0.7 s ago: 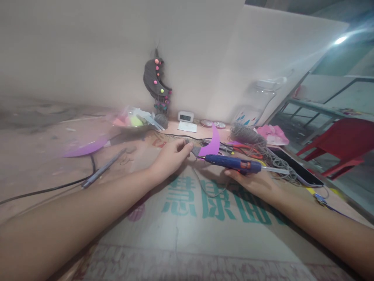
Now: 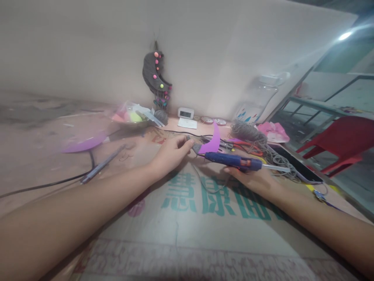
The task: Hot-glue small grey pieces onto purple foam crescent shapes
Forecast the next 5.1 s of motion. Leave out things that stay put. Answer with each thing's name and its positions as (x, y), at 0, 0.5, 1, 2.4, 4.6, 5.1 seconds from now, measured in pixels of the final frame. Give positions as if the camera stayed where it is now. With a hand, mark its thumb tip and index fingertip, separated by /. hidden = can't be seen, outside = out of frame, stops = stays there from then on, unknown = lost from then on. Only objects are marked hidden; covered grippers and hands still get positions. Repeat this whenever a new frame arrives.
purple foam crescent with grey tip: (213, 144) (213, 144) (215, 143) (216, 142) (216, 134) (212, 129)
blue hot glue gun: (233, 161) (233, 161) (233, 160) (237, 155) hidden (201, 118)
grey yarn strand: (203, 184) (203, 184) (203, 184) (203, 184) (203, 184) (198, 158)
right hand: (223, 167)/(225, 166) (223, 167)/(227, 168) (224, 166)/(225, 165) (227, 161)/(231, 162) unknown

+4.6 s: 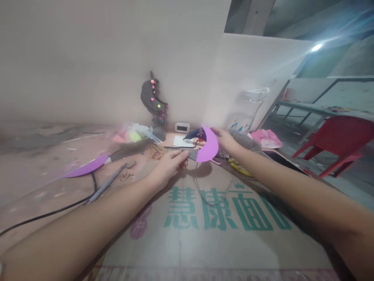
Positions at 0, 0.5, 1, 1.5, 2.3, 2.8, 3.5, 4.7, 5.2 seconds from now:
purple foam crescent with grey tip: (210, 148) (206, 142) (210, 144) (204, 139) (216, 163) (225, 173) (223, 168) stops
grey yarn strand: (202, 195) (195, 172) (192, 176) (195, 166) (219, 158) (218, 147) (197, 171) (201, 169) (203, 165)
left hand: (190, 151)/(187, 162) (190, 153)/(187, 160) (191, 160)/(187, 164) (191, 154)/(187, 159) (197, 167)/(191, 172) (202, 176)/(197, 182) (197, 170)/(194, 172) (200, 165)/(194, 170) (199, 165)/(193, 170)

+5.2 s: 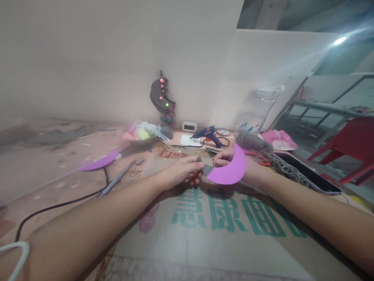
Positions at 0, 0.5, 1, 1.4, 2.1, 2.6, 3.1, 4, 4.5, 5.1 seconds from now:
purple foam crescent with grey tip: (234, 170) (217, 147) (223, 154) (220, 157) (222, 155) (222, 154) (223, 153) (219, 151) (221, 147) (216, 173)
left hand: (207, 165)/(201, 170) (200, 156)/(195, 163) (209, 165)/(204, 168) (210, 170)/(204, 175) (209, 171)/(208, 172) (209, 166)/(208, 165) (208, 161)/(204, 168) (205, 161)/(200, 167) (205, 163)/(201, 164) (205, 157)/(199, 164)
right hand: (212, 163)/(214, 168) (225, 162)/(218, 155) (221, 161)/(224, 168) (216, 164)/(220, 171) (218, 162)/(221, 168) stops

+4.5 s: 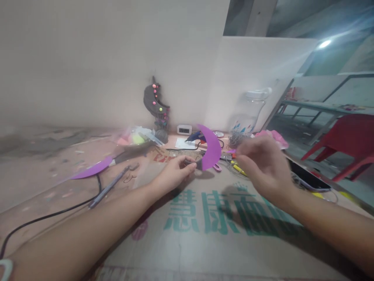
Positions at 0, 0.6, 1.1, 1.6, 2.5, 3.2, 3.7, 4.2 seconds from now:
purple foam crescent with grey tip: (213, 149) (209, 175) (202, 191) (201, 191) (202, 188) (202, 190) (200, 186) (200, 189)
blue hot glue gun: (196, 136) (196, 136) (196, 136) (196, 136) (196, 136) (200, 131) (228, 157) (222, 171)
grey yarn strand: hidden hidden (208, 161) (208, 167) (200, 195) stops
left hand: (198, 165)/(195, 166) (197, 159)/(192, 166) (196, 162)/(190, 172) (193, 162)/(189, 172) (194, 161)/(189, 170) (194, 160)/(189, 170) (190, 158)/(186, 166) (190, 159)/(185, 168)
right hand: (246, 165)/(253, 162) (217, 175)/(214, 174) (216, 169)/(212, 153) (217, 163)/(213, 165) (213, 147)/(212, 135) (202, 140)/(202, 141) (229, 163)/(230, 165) (225, 177)/(226, 176)

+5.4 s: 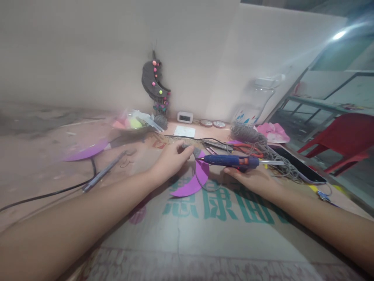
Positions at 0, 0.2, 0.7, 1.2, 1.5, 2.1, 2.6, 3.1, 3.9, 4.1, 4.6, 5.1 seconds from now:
purple foam crescent with grey tip: (198, 180) (199, 180) (198, 179) (199, 179) (198, 179) (199, 179) (201, 180) (203, 181) (202, 178) (202, 175) (199, 176) (201, 172)
blue hot glue gun: (230, 162) (231, 161) (231, 161) (234, 158) (234, 157) (234, 156) (242, 141) (208, 115) (200, 123) stops
grey yarn strand: (200, 183) (200, 183) (200, 183) (200, 183) (200, 183) (200, 183) (200, 183) (200, 183) (200, 183) (200, 183) (206, 172) (205, 166)
right hand: (224, 167)/(228, 168) (223, 168)/(227, 168) (224, 166)/(225, 166) (226, 164)/(228, 165) (226, 163)/(228, 163) (227, 161)/(225, 159) (236, 148)/(234, 159) (207, 123)/(207, 122) (212, 132)/(212, 131) (214, 154)/(217, 157) (214, 174)/(214, 169) (209, 170)/(213, 159)

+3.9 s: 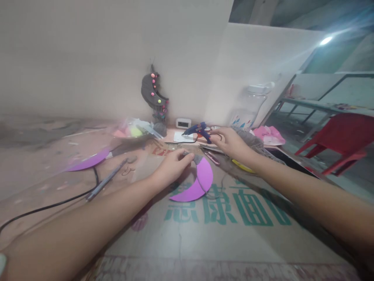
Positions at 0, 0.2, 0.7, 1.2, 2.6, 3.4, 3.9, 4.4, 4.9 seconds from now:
purple foam crescent with grey tip: (202, 183) (201, 180) (199, 182) (200, 178) (201, 184) (202, 189) (204, 196) (206, 199) (208, 196)
grey yarn strand: (202, 185) (202, 185) (205, 178) (204, 172) (206, 168) (208, 166) (211, 166) (211, 168) (208, 165)
left hand: (194, 155)/(190, 164) (192, 152)/(188, 160) (191, 153)/(186, 161) (191, 150)/(186, 160) (195, 157)/(192, 162) (197, 161)/(192, 166) (200, 164)/(194, 171) stops
right hand: (210, 139)/(209, 137) (211, 159)/(214, 162) (213, 179)/(212, 174) (208, 175)/(211, 165) (212, 167)/(207, 147) (214, 162)/(216, 166) (214, 162)/(219, 169) (212, 162)/(215, 168) (213, 162)/(209, 164)

